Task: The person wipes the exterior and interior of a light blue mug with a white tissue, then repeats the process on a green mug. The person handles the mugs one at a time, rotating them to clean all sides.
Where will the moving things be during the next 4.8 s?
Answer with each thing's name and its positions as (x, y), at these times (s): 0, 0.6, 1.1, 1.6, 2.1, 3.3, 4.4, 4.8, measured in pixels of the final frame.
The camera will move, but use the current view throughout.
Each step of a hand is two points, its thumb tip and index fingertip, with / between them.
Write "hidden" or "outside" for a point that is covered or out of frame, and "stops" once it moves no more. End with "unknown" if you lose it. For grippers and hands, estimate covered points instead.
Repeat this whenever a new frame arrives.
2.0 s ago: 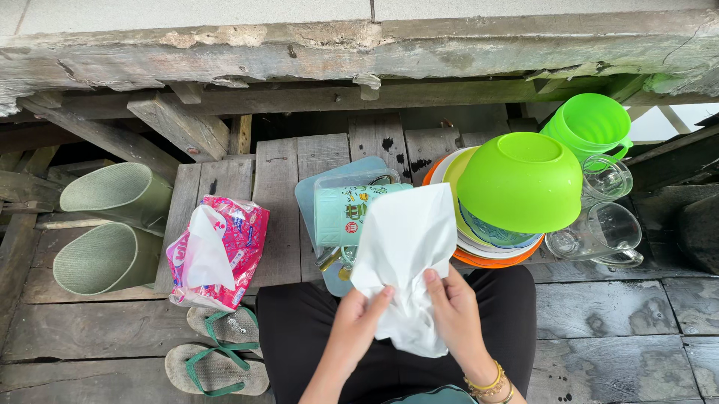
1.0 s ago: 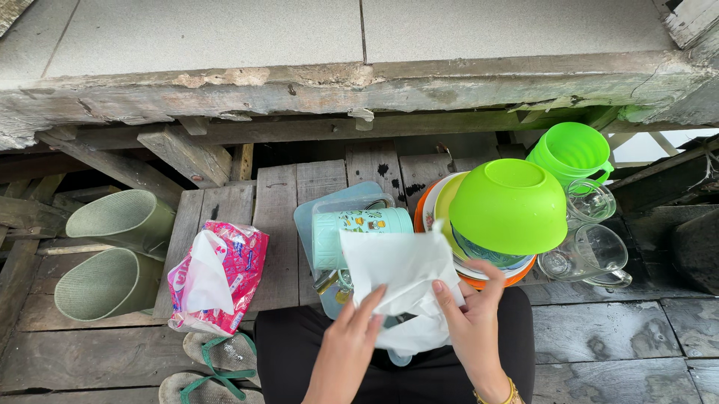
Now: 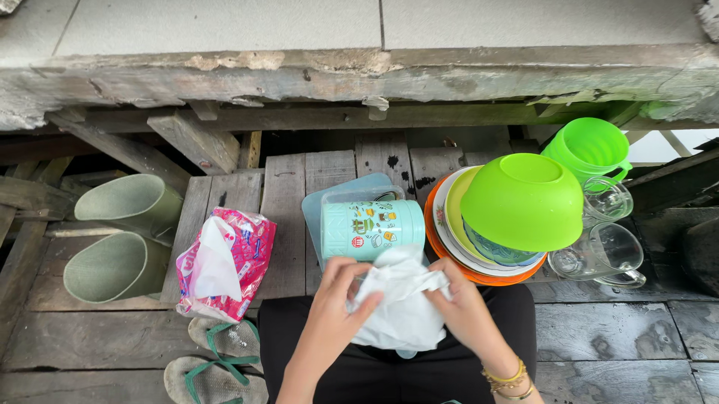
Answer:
white tissue: (401, 301) (428, 315) (431, 335) (401, 305) (400, 329) (405, 293) (396, 335) (460, 285)
left hand: (381, 297)/(369, 270) (379, 332)/(374, 327) (386, 327)/(385, 318) (375, 323)/(378, 303) (388, 333)/(387, 312) (378, 299)/(377, 283) (377, 340)/(392, 335) (369, 294)/(370, 279)
right hand: (422, 290)/(424, 276) (439, 284)/(437, 265) (442, 298)/(435, 305) (453, 289)/(448, 279) (422, 350)/(434, 329) (443, 297)/(427, 291) (422, 343)/(425, 283) (478, 272)/(472, 269)

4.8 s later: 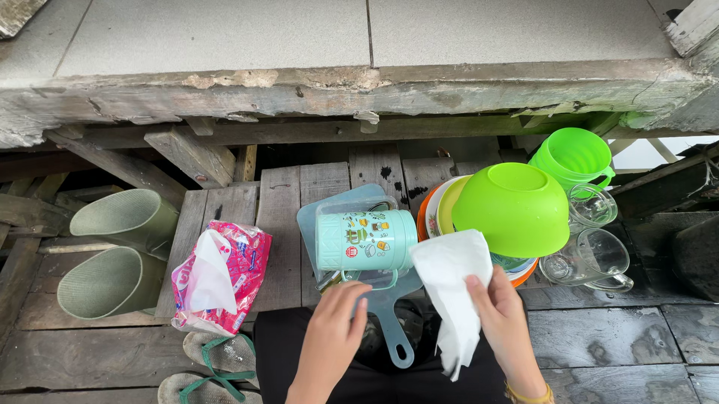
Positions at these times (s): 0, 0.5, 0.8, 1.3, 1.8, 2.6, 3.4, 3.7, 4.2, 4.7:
white tissue: (455, 292) (453, 291) (449, 297) (419, 301) (382, 276) (374, 276) (391, 275) (422, 263) (435, 247) (409, 260)
light blue mug with cartoon print: (365, 240) (368, 238) (328, 253) (374, 358) (380, 343) (378, 312) (362, 303) (371, 309) (387, 311) (381, 302)
left hand: (365, 303)/(365, 287) (376, 293)/(384, 281) (363, 288)/(353, 280) (364, 318)/(365, 321) (354, 307)/(367, 306) (362, 310)/(371, 308) (336, 305)/(350, 292) (322, 310)/(330, 280) (344, 313)/(361, 315) (363, 312)/(377, 300)
right hand: (472, 279)/(466, 276) (470, 280)/(464, 273) (463, 286)/(460, 283) (415, 297)/(429, 288) (391, 325)/(374, 300) (385, 321)/(370, 291) (395, 321)/(399, 283) (426, 295)/(412, 271) (435, 277)/(416, 255) (406, 299)/(413, 259)

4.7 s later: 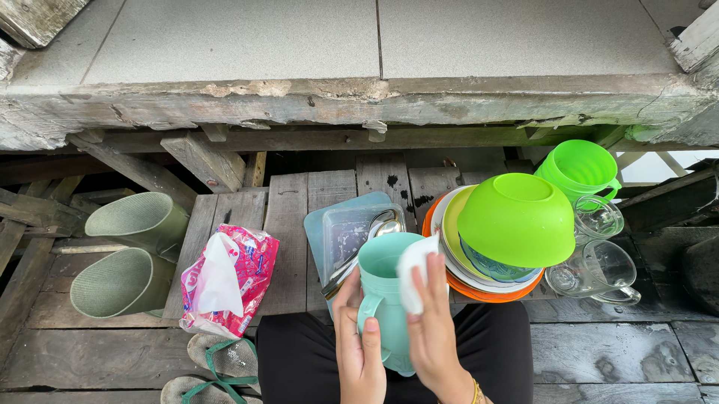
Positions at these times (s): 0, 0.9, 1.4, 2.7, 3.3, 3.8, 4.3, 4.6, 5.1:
white tissue: (413, 267) (429, 269) (404, 278) (444, 248) (449, 304) (442, 310) (443, 296) (439, 303) (450, 298)
light blue mug with cartoon print: (390, 301) (381, 296) (382, 296) (415, 326) (414, 340) (416, 324) (414, 346) (412, 342) (419, 344)
left hand: (367, 318)/(381, 307) (322, 302)/(328, 265) (345, 308)/(345, 273) (350, 317)/(368, 286) (351, 296)/(371, 285) (443, 367)/(374, 279) (425, 361)/(392, 287) (426, 365)/(380, 281) (428, 362)/(396, 289)
right hand: (410, 307)/(417, 266) (429, 299)/(419, 274) (411, 322)/(399, 293) (465, 273)/(431, 265) (474, 302)/(445, 302) (454, 314)/(442, 307) (464, 289)/(438, 295) (459, 302)/(441, 305) (479, 287)/(458, 301)

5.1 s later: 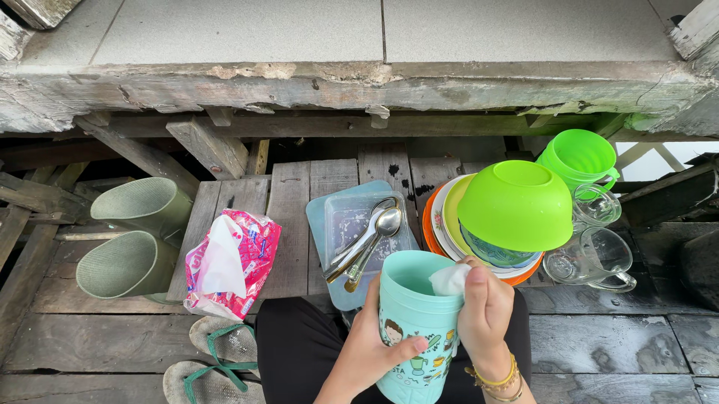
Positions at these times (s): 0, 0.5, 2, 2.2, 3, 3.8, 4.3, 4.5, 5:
white tissue: (449, 281) (449, 294) (407, 278) (390, 306) (405, 282) (418, 276) (450, 320) (439, 298) (431, 317)
light blue mug with cartoon print: (418, 325) (413, 328) (378, 296) (363, 282) (362, 280) (365, 295) (402, 309) (384, 292) (380, 295)
left hand: (426, 341)/(396, 273) (407, 347)/(394, 277) (379, 296)/(353, 261) (360, 291)/(331, 259) (359, 289)/(319, 257) (335, 315)/(333, 276) (368, 319)/(359, 273) (410, 328)/(353, 264) (398, 322)/(351, 262)
right hand: (477, 269)/(457, 284) (478, 289)/(453, 295) (409, 309)/(411, 266) (396, 336)/(389, 299) (411, 301)/(412, 261) (437, 289)/(421, 270) (465, 257)/(438, 253) (449, 278)/(435, 276) (462, 276)/(438, 313)

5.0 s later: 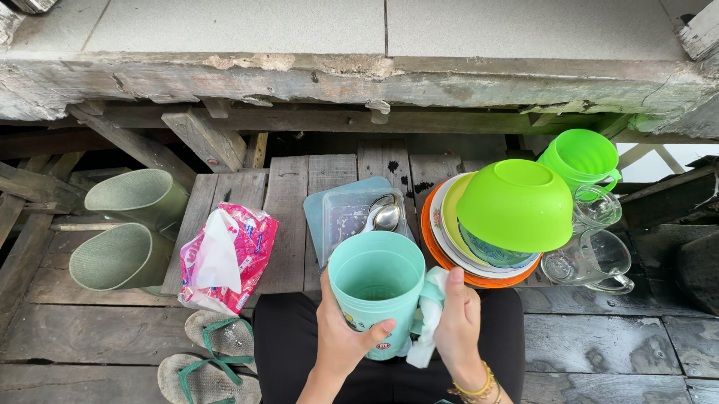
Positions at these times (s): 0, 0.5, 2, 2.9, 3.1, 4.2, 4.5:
white tissue: (428, 314) (423, 324) (452, 274) (442, 272) (437, 295) (421, 265) (438, 275)
light blue mug with cartoon print: (377, 292) (370, 298) (381, 300) (369, 287) (377, 295) (360, 285) (354, 284)
left hand: (396, 320)/(349, 259) (380, 316)/(349, 267) (392, 328)/(354, 265) (396, 309)/(340, 265) (406, 319)/(344, 270) (354, 304)/(323, 278) (376, 313)/(329, 273)
right hand: (460, 274)/(435, 311) (449, 270)/(424, 306) (474, 262)/(435, 238) (454, 286)/(443, 255) (462, 272)/(433, 276) (426, 285)/(413, 271) (454, 278)/(441, 260)

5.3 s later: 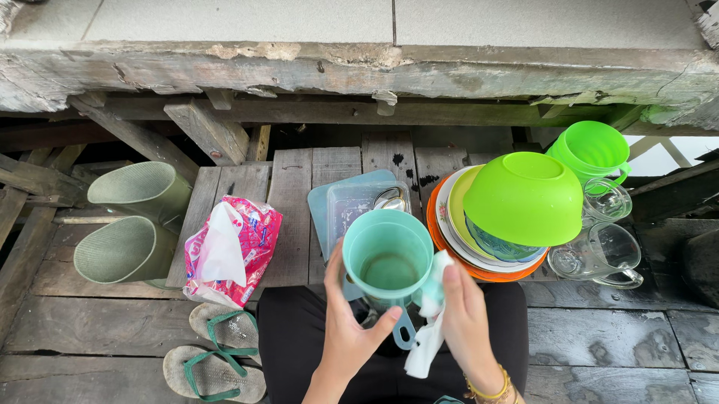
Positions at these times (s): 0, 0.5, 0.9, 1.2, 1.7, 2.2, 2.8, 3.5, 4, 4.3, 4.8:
white tissue: (430, 309) (474, 302) (477, 267) (428, 287) (391, 306) (381, 302) (370, 300) (363, 294) (366, 293) (372, 310) (392, 282)
light blue mug with cartoon print: (388, 260) (380, 292) (385, 295) (385, 294) (374, 282) (365, 279) (367, 278) (359, 272) (363, 273) (378, 275) (390, 261)
left hand: (402, 310)/(341, 247) (394, 317)/(336, 263) (399, 323)/(346, 264) (398, 323)/(347, 264) (386, 314)/(348, 268) (373, 297)/(342, 273) (374, 302)/(342, 275) (369, 298)/(331, 271) (370, 300)/(340, 261) (383, 306)/(362, 258) (377, 302)/(340, 246)
right hand: (453, 269)/(429, 273) (501, 280)/(501, 264) (480, 290)/(504, 258) (416, 311)/(452, 280) (416, 346)/(384, 314) (396, 356)/(375, 318) (374, 348)/(362, 316) (358, 377)/(360, 312) (381, 346)/(364, 304) (374, 348)/(363, 313) (412, 319)/(390, 292)

